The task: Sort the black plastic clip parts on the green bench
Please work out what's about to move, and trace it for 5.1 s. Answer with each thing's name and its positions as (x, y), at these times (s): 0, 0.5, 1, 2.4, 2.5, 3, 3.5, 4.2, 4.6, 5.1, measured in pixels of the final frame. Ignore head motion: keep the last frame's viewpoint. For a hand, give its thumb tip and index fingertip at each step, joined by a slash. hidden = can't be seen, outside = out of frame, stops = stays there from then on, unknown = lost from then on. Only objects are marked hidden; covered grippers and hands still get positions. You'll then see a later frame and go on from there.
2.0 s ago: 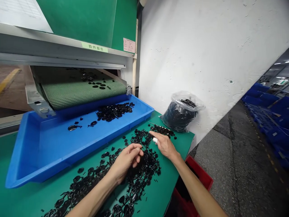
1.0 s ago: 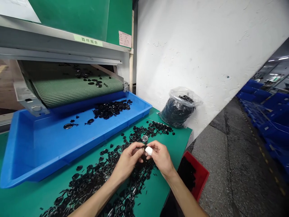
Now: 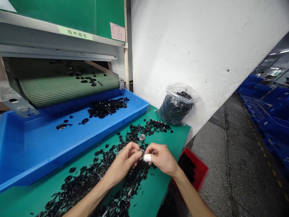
handful of black plastic discs: hidden hidden hidden (134, 158) (134, 156) (128, 153) (129, 153) (130, 154) (130, 155) (134, 158)
shiny black plastic disc: (142, 137) (142, 137) (142, 137) (138, 154) (138, 151) hidden hidden hidden hidden hidden
black plastic disc: hidden hidden hidden hidden hidden hidden hidden hidden (147, 130) (140, 149)
left hand: (143, 151)/(143, 153) (141, 150)/(145, 152) (138, 148)/(140, 150) (137, 146)/(137, 160) (137, 144)/(139, 155) (133, 139)/(133, 147) (137, 144)/(137, 154) (135, 139)/(135, 148) (137, 141)/(139, 143) (139, 143)/(139, 155)
right hand: (148, 157)/(145, 157) (143, 157)/(140, 150) (143, 156)/(134, 153) (140, 149)/(135, 150) (143, 144)/(136, 146) (149, 133)/(145, 136) (139, 158)/(136, 156) (152, 128)/(148, 128) (149, 133)/(145, 133) (139, 151)/(135, 148)

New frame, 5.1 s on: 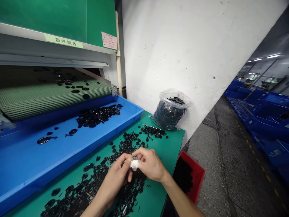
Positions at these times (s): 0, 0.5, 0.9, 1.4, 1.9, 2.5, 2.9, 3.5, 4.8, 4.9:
handful of black plastic discs: (129, 171) (128, 162) (121, 161) (123, 166) (118, 166) (119, 167) (123, 171) (127, 173) (124, 165) (122, 167)
black plastic disc: hidden hidden hidden hidden hidden hidden (139, 142) (137, 158) hidden hidden
left hand: (133, 154)/(134, 166) (131, 151)/(134, 152) (125, 149)/(128, 150) (128, 151)/(131, 153) (124, 150)/(128, 153) (127, 151)/(130, 154) (131, 152)/(132, 157) (135, 156)/(134, 167) (130, 152)/(132, 151) (129, 151)/(131, 151)
right hand: (134, 162)/(130, 159) (142, 135)/(138, 138) (147, 135)/(143, 137) (143, 143)/(138, 144) (141, 138)/(142, 134) (148, 141)/(142, 140) (141, 145)/(136, 141) (135, 162)/(132, 153) (148, 141)/(141, 143) (148, 141)/(142, 143)

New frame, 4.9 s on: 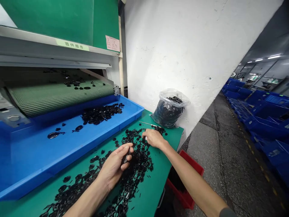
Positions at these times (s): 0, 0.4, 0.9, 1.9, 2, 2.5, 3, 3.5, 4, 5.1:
handful of black plastic discs: (125, 158) (128, 162) (132, 165) (123, 154) (123, 154) (126, 159) (128, 157) (129, 156) (130, 154) (131, 160)
left hand: (131, 145)/(133, 144) (135, 146)/(134, 153) (138, 149)/(138, 159) (128, 145)/(125, 146) (129, 145)/(126, 144) (133, 146)/(134, 145) (134, 145)/(133, 150) (139, 153)/(134, 165) (133, 142)/(136, 146) (139, 149)/(139, 155)
right hand: (148, 137)/(143, 139) (140, 153)/(138, 157) (136, 161)/(137, 153) (150, 131)/(147, 131) (149, 131)/(147, 132) (145, 134)/(145, 132) (135, 148)/(132, 146) (138, 158)/(135, 156) (157, 131)/(153, 131) (143, 150)/(139, 147)

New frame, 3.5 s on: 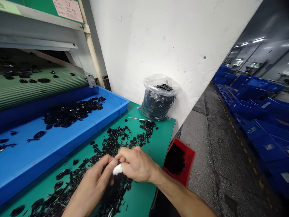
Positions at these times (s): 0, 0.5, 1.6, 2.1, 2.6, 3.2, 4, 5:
handful of black plastic discs: (107, 166) (108, 164) (110, 172) (113, 174) (118, 176) (117, 177) (118, 178) (124, 172)
black plastic disc: hidden hidden (123, 156) (128, 161) (134, 159) (124, 175) (129, 166) (132, 163)
left hand: (121, 160)/(115, 176) (112, 148)/(117, 151) (120, 156)/(121, 162) (118, 155)/(130, 160) (121, 158)/(133, 161) (124, 168)/(121, 184) (125, 160)/(134, 169) (122, 168)/(135, 165)
right hand: (121, 165)/(116, 164) (146, 126)/(141, 127) (126, 154)/(121, 151) (130, 159)/(126, 156) (135, 157)/(132, 155) (135, 175)/(119, 173) (133, 162)/(130, 161) (135, 160)/(132, 158)

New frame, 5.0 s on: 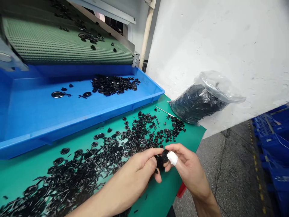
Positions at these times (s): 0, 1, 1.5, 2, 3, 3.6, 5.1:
handful of black plastic discs: (158, 162) (140, 153) (153, 155) (153, 159) (143, 156) (147, 161) (140, 152)
black plastic disc: hidden (166, 131) (157, 149) (155, 154) hidden hidden hidden
black plastic disc: hidden hidden hidden hidden (166, 127) (158, 149) hidden
left hand: (158, 157)/(168, 158) (153, 138)/(149, 138) (163, 149)/(152, 162) (164, 147)/(155, 163) (158, 142)/(156, 136) (159, 144)/(153, 156) (151, 134)/(151, 136)
right hand: (169, 154)/(165, 150) (170, 131)/(162, 125) (160, 153)/(154, 147) (160, 148)/(154, 148) (173, 126)/(165, 121) (160, 153)/(152, 146) (172, 125)/(169, 124)

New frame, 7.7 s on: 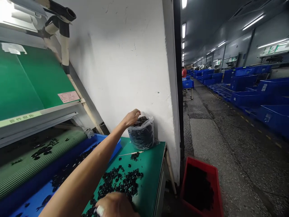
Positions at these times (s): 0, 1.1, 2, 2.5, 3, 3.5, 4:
thin metal pick tool: (131, 154) (122, 156) (119, 214) (121, 200) outside outside hidden
pile of black plastic clip parts: (113, 190) (113, 190) outside outside (112, 206) stops

